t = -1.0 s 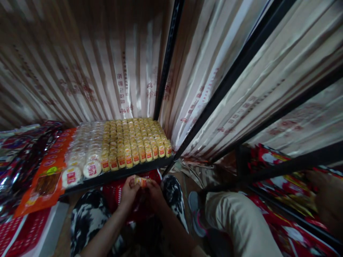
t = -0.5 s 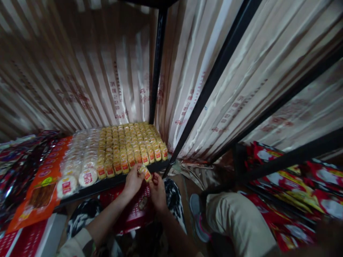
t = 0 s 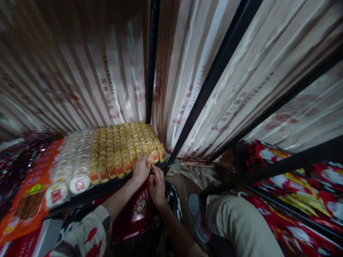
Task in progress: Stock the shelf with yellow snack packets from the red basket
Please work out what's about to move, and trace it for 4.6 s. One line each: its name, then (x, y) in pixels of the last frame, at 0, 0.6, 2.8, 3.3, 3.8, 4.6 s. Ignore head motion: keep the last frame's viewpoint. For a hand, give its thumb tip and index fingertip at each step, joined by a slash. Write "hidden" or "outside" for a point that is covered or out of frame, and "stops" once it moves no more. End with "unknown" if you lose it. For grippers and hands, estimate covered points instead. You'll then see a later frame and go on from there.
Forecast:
yellow snack packet: hidden hidden hidden hidden (135, 196) (152, 180)

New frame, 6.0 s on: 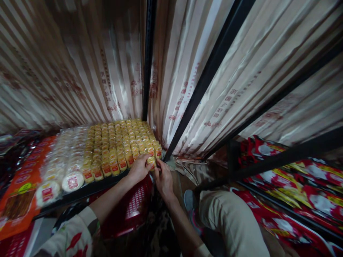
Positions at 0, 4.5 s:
right hand: (156, 168)/(155, 159) (136, 185)/(138, 182)

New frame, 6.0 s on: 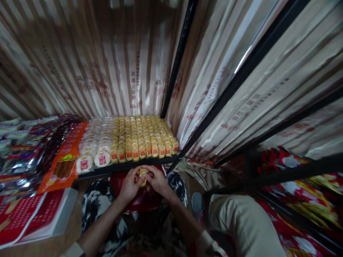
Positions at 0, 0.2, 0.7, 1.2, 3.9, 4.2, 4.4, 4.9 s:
yellow snack packet: (143, 176) (129, 169) (150, 159) (149, 154) stops
yellow snack packet: hidden hidden hidden hidden hidden (140, 184) (140, 175) (142, 155)
left hand: (142, 176)/(141, 167) (129, 169)/(127, 162) (149, 159)/(149, 153) (150, 153)/(148, 147) (142, 181)/(143, 184) (141, 186)/(140, 184) (139, 178)/(139, 174) (140, 155)/(139, 150)
right hand: (144, 175)/(141, 167) (138, 171)/(139, 159) (158, 165)/(158, 159) (153, 162)/(151, 154) unknown

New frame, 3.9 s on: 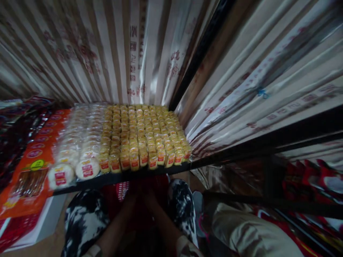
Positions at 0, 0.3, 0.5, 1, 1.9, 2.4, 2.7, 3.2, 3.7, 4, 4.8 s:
yellow snack packet: hidden (139, 198) (139, 192) (142, 169) (144, 164) stops
left hand: (141, 190)/(141, 193) (139, 201)/(138, 197) (137, 197)/(137, 190) (140, 170)/(139, 160) (144, 172)/(145, 170) (143, 171)/(144, 166) (144, 170)/(143, 166) (142, 175)/(144, 168) (139, 180)/(143, 168) (140, 182)/(145, 170) (143, 181)/(147, 168)

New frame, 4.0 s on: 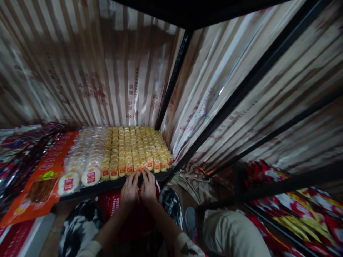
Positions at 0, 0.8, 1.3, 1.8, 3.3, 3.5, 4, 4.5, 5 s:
left hand: (134, 184)/(138, 174) (137, 183)/(140, 172) (115, 188)/(118, 174) (109, 185)/(111, 173) (162, 143)/(160, 137) (163, 144)/(159, 139) (167, 144)/(163, 139) (158, 138)/(154, 134) (152, 162)/(155, 159)
right hand: (145, 183)/(142, 170) (144, 183)/(140, 170) (141, 187)/(134, 173) (143, 183)/(140, 170) (163, 156)/(171, 151) (163, 155)/(170, 151) (164, 156)/(170, 151) (164, 156)/(170, 151) (166, 158)/(171, 152)

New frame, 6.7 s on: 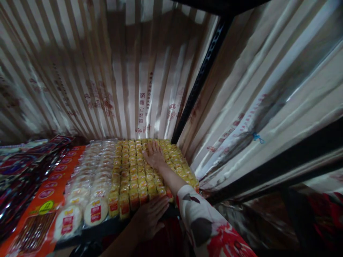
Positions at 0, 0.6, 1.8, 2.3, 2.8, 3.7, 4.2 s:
left hand: (164, 228)/(170, 207) (164, 227)/(169, 205) (138, 248)/(149, 228) (134, 232)/(143, 211) (133, 231)/(142, 209) stops
right hand: (143, 153)/(148, 145) (139, 156)/(144, 148) (154, 202)/(152, 189) (129, 177)/(132, 164) (121, 164)/(130, 153) (112, 156)/(118, 147) (121, 179)/(119, 167)

